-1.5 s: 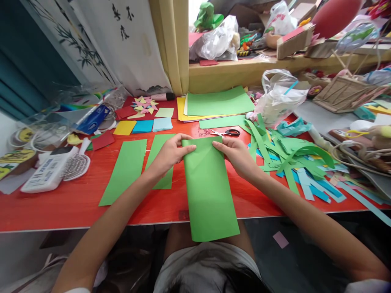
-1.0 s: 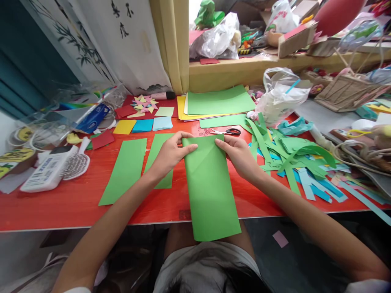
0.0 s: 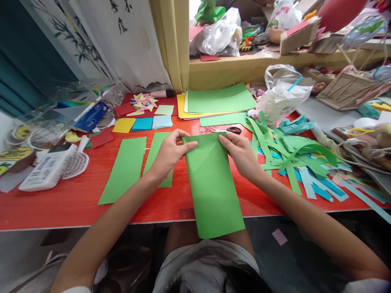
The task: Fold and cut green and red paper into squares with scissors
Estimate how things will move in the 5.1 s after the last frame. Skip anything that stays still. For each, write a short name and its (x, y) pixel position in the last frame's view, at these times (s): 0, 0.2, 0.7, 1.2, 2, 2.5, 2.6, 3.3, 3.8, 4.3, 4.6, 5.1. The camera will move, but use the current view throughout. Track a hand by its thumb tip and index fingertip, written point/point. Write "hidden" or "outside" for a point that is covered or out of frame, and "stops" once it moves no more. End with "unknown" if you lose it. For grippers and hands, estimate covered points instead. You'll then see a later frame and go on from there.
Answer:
left hand: (198, 143)/(189, 139) (198, 143)/(188, 140) (196, 143)/(190, 136) (195, 139)/(184, 144) (188, 136)/(187, 142) stops
right hand: (218, 136)/(222, 148) (219, 136)/(225, 148) (221, 134)/(234, 147) (221, 134)/(228, 146) (219, 135)/(223, 145) (221, 134)/(225, 145) (220, 134)/(225, 145) (220, 134)/(223, 144) (220, 133)/(222, 144) (223, 132)/(231, 145) (223, 132)/(230, 145) (220, 129)/(220, 114)

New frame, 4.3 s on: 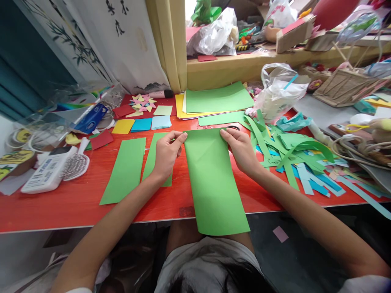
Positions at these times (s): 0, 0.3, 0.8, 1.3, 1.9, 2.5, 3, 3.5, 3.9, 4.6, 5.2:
folded green paper sheet: (213, 181) (214, 181) (212, 182) (208, 181) (210, 178) (204, 175) (211, 155) (224, 133) (238, 113) (192, 139) (189, 144)
left hand: (187, 134)/(187, 141) (187, 134)/(186, 141) (186, 135)/(185, 142) (182, 133)/(179, 141) (184, 135)/(182, 145) (185, 131)/(177, 145) (197, 141)/(185, 151) (207, 152)/(192, 156) (205, 157)/(192, 160) (174, 132)/(177, 129) (171, 124)/(171, 122)
right hand: (221, 131)/(229, 144) (221, 131)/(228, 144) (218, 128)/(218, 114) (176, 130)/(180, 137) (179, 133)/(183, 135) (175, 128)/(181, 128) (186, 106)/(192, 110) (215, 76)/(218, 84) (249, 44)/(245, 53) (159, 128)/(166, 133) (187, 111)/(190, 117)

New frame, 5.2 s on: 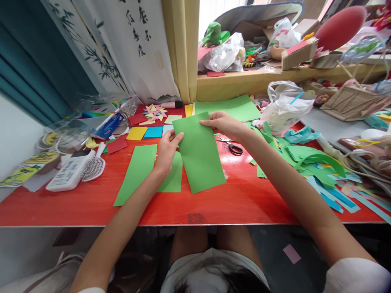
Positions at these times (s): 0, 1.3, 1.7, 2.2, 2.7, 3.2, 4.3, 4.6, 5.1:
folded green paper sheet: (200, 152) (228, 178) (229, 177) (233, 178) (232, 179) (229, 180) (228, 180) (228, 180) (223, 181)
left hand: (184, 134)/(184, 131) (201, 143)/(201, 144) (202, 145)/(200, 146) (204, 149)/(199, 153) (204, 149)/(199, 153) (202, 149)/(196, 146) (203, 149)/(201, 145) (203, 149)/(200, 153) (199, 149)/(195, 153)
right hand: (199, 122)/(201, 128) (225, 138)/(226, 147) (226, 138)/(224, 146) (224, 140)/(224, 146) (225, 140)/(225, 147) (223, 140)/(223, 147) (225, 140)/(222, 145) (224, 140)/(224, 146) (222, 142)/(223, 148)

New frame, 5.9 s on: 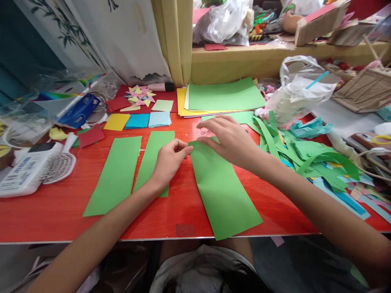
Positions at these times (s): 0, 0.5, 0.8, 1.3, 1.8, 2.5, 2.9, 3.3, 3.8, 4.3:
folded green paper sheet: (222, 186) (211, 184) (211, 185) (219, 154) (232, 140) (206, 186) (201, 186) (201, 187) (202, 187) (204, 182)
left hand: (192, 147)/(188, 152) (189, 141)/(183, 148) (191, 143)/(185, 149) (203, 158)/(195, 164) (201, 183)/(188, 183) (188, 139)/(188, 141) (186, 141)/(186, 143) (186, 141)/(187, 141) (188, 141)/(187, 145) (191, 146)/(189, 149)
right hand: (199, 137)/(195, 131) (185, 131)/(187, 137) (184, 130)/(187, 136) (211, 102)/(210, 106) (237, 90)/(237, 96) (183, 133)/(191, 138) (182, 135)/(189, 139) (183, 135)/(188, 139) (184, 134)/(186, 138) (190, 124)/(192, 128)

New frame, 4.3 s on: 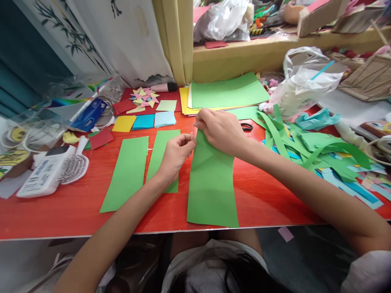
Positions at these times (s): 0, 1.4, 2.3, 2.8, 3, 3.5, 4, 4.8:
folded green paper sheet: (213, 176) (217, 155) (223, 146) (212, 144) (214, 147) (224, 136) (210, 186) (201, 200)
left hand: (199, 142)/(197, 145) (202, 148)/(200, 149) (199, 144)/(196, 146) (183, 146)/(181, 148) (180, 144)/(174, 147) (165, 133)/(157, 138) (207, 148)/(204, 149) (202, 147)/(200, 150)
right hand: (197, 121)/(199, 125) (219, 105)/(219, 108) (229, 107)/(230, 108) (229, 106)/(227, 112) (219, 117)/(219, 120) (237, 110)/(241, 115) (210, 138)/(208, 140) (199, 143)/(203, 147)

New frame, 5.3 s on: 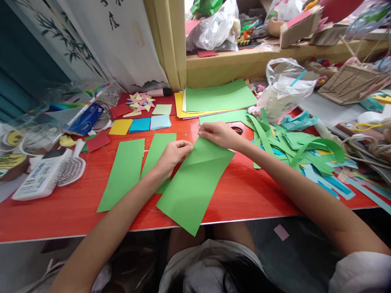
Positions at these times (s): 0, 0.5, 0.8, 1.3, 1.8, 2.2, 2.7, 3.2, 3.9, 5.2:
folded green paper sheet: (197, 181) (207, 168) (216, 159) (232, 144) (207, 178) (206, 176) (209, 185) (186, 199) (192, 190) (222, 158)
left hand: (196, 148)/(194, 150) (197, 151)/(194, 153) (199, 153)/(195, 156) (189, 166)/(186, 170) (198, 151)/(196, 154) (198, 150)/(195, 152) (195, 153)/(192, 153) (195, 152)/(192, 153) (195, 150)/(192, 153) (178, 171)/(176, 173)
right hand: (199, 133)/(203, 138) (210, 123)/(212, 128) (222, 117)/(220, 121) (240, 113)/(240, 114) (200, 137)/(207, 142) (203, 128)/(210, 134) (202, 143)/(206, 147) (191, 149)/(194, 151) (195, 140)/(197, 143) (227, 122)/(229, 126)

